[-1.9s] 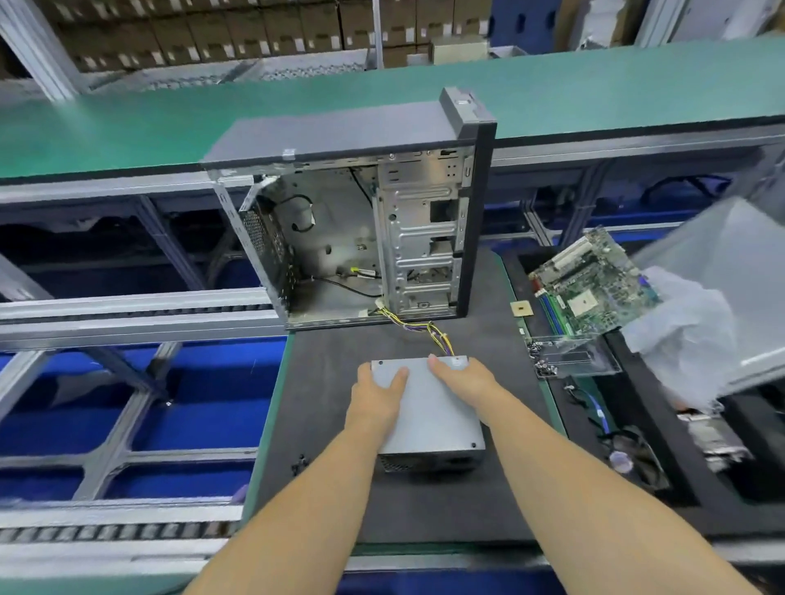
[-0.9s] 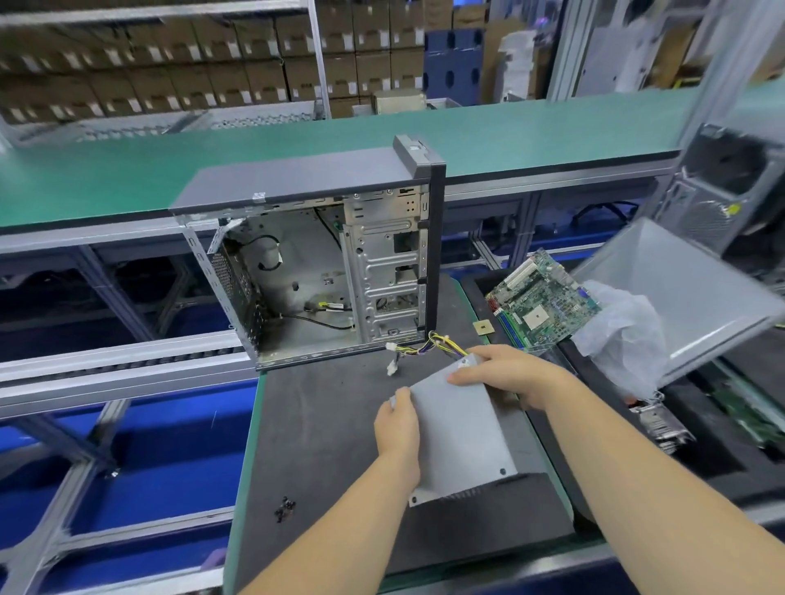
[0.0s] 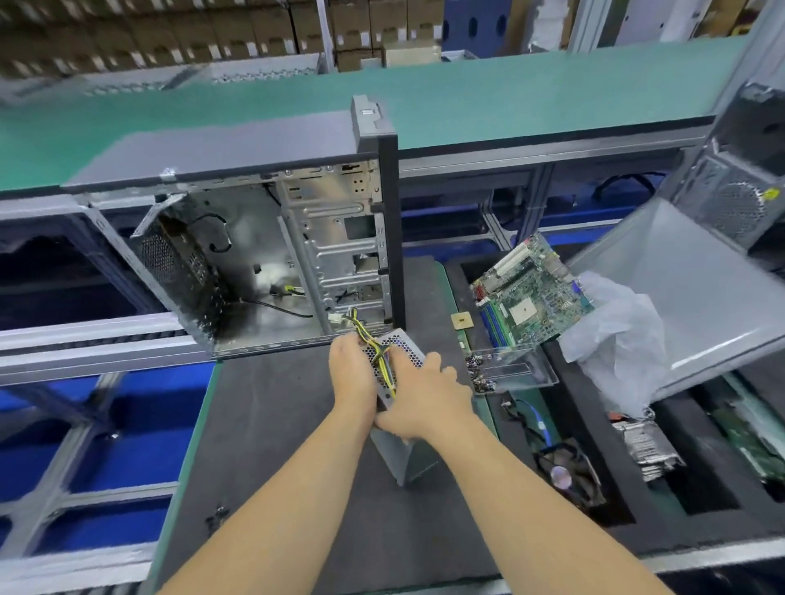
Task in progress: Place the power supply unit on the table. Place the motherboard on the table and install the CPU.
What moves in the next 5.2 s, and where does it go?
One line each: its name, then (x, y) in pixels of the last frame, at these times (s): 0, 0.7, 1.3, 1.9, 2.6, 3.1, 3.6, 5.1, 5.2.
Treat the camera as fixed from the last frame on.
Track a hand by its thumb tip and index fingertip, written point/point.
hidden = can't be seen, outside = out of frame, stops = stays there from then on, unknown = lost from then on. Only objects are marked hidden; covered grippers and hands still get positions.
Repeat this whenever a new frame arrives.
grey metal power supply unit: (402, 405) (605, 250) (665, 219) (650, 208) (599, 246) (577, 244) (529, 264) (504, 319) (504, 319)
green motherboard: (530, 298) (530, 298) (530, 273) (518, 253) (535, 283) (520, 262) (511, 212) (358, 398) (295, 420)
left hand: (363, 345)/(366, 349) (522, 248)/(531, 249) (585, 286)/(547, 262) (558, 270)/(509, 239) (539, 252)/(522, 261) (508, 233)/(500, 236) (497, 148)/(484, 157) (397, 313)/(367, 309) (388, 343)/(365, 332)
right hand: (379, 414)/(390, 354) (590, 238)/(613, 227) (645, 209)/(679, 194) (642, 198)/(664, 188) (586, 233)/(603, 225) (564, 230)/(579, 223) (516, 252)/(535, 249) (455, 311)/(442, 317) (444, 332)/(434, 336)

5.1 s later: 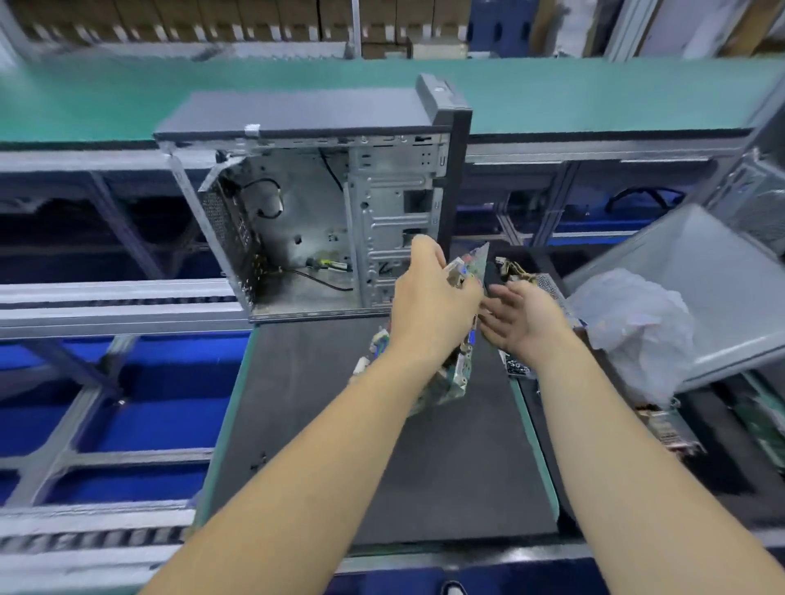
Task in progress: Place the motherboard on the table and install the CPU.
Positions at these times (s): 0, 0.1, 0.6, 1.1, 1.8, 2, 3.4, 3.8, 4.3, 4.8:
green motherboard: (442, 343) (377, 362) (370, 408) (375, 409) (389, 426) (391, 426) (405, 417) (400, 419) (412, 391) (404, 400)
left hand: (468, 275)/(442, 269) (453, 305)/(435, 292) (442, 389)/(443, 379) (337, 377)/(332, 356) (333, 375)/(323, 357) (328, 375)/(313, 359) (359, 383)/(340, 369) (326, 376)/(300, 371) (356, 368)/(340, 352) (345, 380)/(332, 370)
right hand: (503, 288)/(489, 293) (489, 308)/(479, 311) (455, 381)/(452, 392) (433, 397)/(449, 393) (404, 346)/(380, 324) (399, 348)/(380, 320) (449, 391)/(470, 393) (413, 390)/(451, 361) (427, 384)/(476, 371) (436, 360)/(468, 353)

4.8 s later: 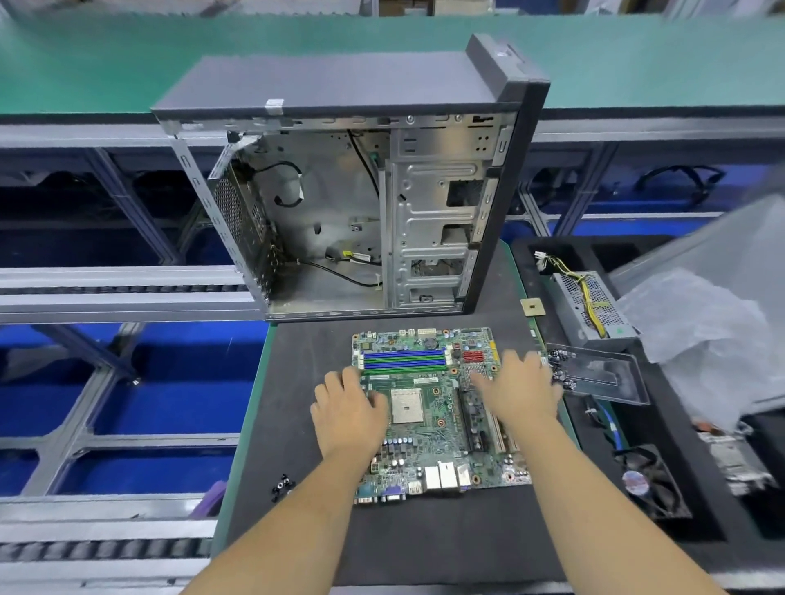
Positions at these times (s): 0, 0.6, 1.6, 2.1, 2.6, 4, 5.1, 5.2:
square CPU chip: (532, 307) hidden (408, 408) (402, 412) (394, 409) (407, 404) stops
left hand: (372, 392)/(357, 378) (437, 336)/(427, 331) (415, 434)/(410, 386) (403, 427)/(400, 396) (397, 425)/(393, 393) (415, 418)/(406, 388) (417, 409)/(415, 402) (417, 409)/(415, 401)
right hand: (473, 371)/(508, 363) (538, 312)/(519, 295) (414, 434)/(418, 414) (414, 431)/(422, 389) (419, 417)/(428, 408) (419, 377)/(421, 384) (415, 420)/(417, 415) (419, 429)/(420, 426)

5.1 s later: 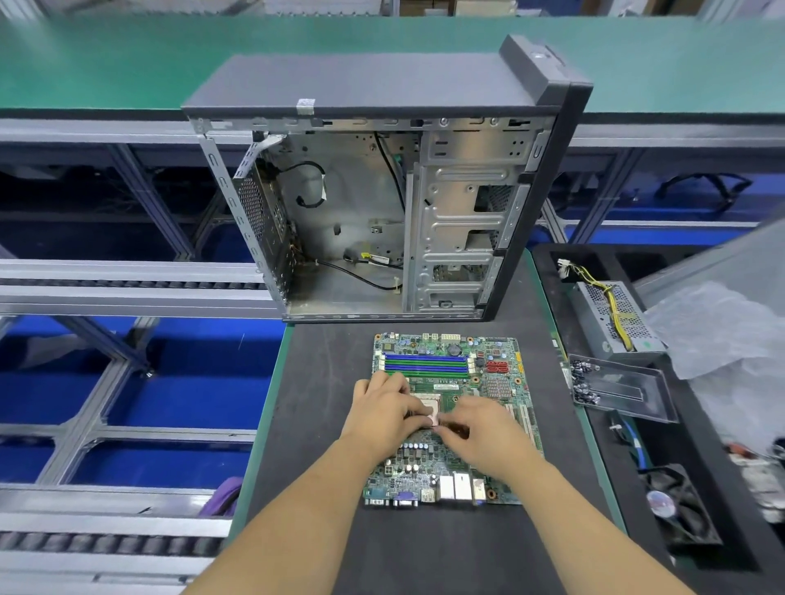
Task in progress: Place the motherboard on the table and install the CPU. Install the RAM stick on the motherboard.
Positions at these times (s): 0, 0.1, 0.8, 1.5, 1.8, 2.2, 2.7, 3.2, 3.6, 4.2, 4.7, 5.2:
left hand: (436, 418)/(433, 410) (436, 417)/(433, 409) (437, 415)/(434, 405) (379, 354)/(372, 359) (376, 344)/(375, 360) (378, 349)/(372, 360) (374, 348)/(373, 362) (597, 374)/(577, 371) (609, 414)/(586, 394) (594, 415)/(584, 397) (602, 391)/(586, 361) (602, 400)/(585, 367)
right hand: (433, 428)/(435, 424) (436, 437)/(438, 435) (436, 432)/(451, 427) (485, 345)/(507, 352) (471, 352)/(508, 356) (510, 333)/(521, 345) (568, 353)/(556, 335) (566, 365)/(558, 340) (557, 353)/(552, 327) (552, 337)/(549, 318) (557, 347)/(548, 316) (545, 330)/(547, 310)

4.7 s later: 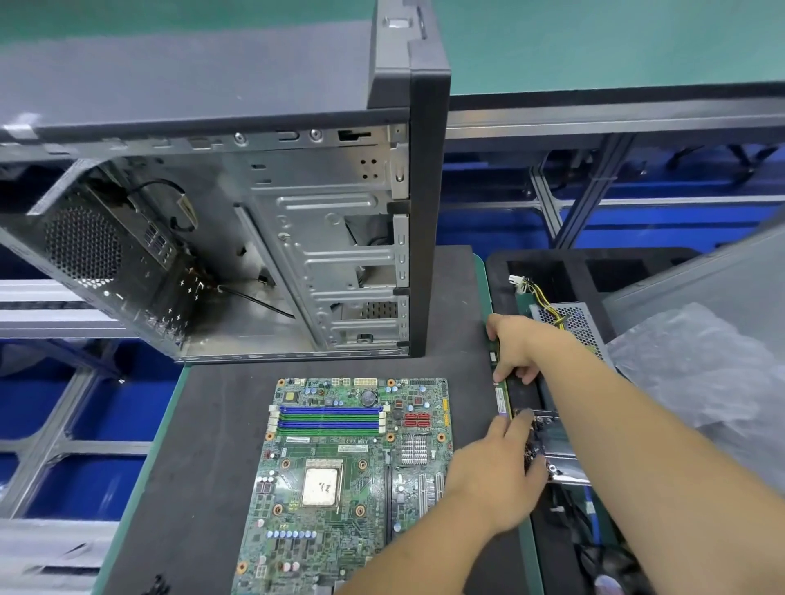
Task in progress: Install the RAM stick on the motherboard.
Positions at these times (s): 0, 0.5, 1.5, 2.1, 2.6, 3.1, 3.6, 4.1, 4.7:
green RAM stick: (500, 385) (499, 385) (315, 397) (319, 396) (322, 398) (323, 400) (327, 401) (338, 404) (338, 402)
left hand: (542, 455)/(529, 410) (541, 467)/(527, 418) (276, 391)/(286, 391) (270, 392)/(282, 389) (270, 394)/(283, 391) (270, 395)/(286, 391) (286, 394)/(294, 392) stops
right hand: (504, 384)/(497, 344) (487, 366)/(490, 342) (351, 393)/(349, 393) (368, 390)/(362, 389) (372, 393)/(365, 392) (372, 393)/(367, 393) (372, 392)/(367, 393) (387, 398)/(384, 400) (392, 391)/(387, 394)

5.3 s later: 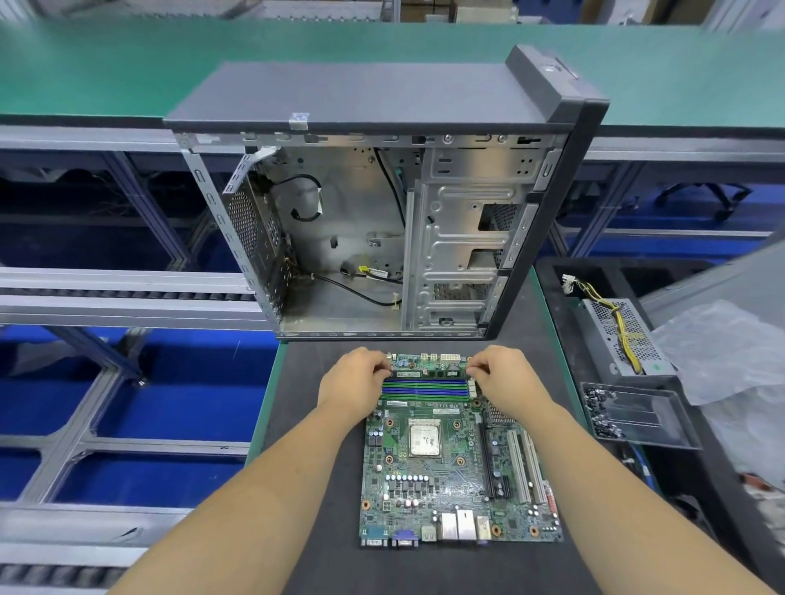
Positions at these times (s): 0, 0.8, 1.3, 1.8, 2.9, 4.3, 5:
right hand: (473, 366)/(468, 370) (473, 365)/(467, 369) (471, 365)/(465, 370) (474, 366)/(470, 374) (470, 371)/(466, 377) (477, 374)/(479, 382) (474, 367)/(467, 372)

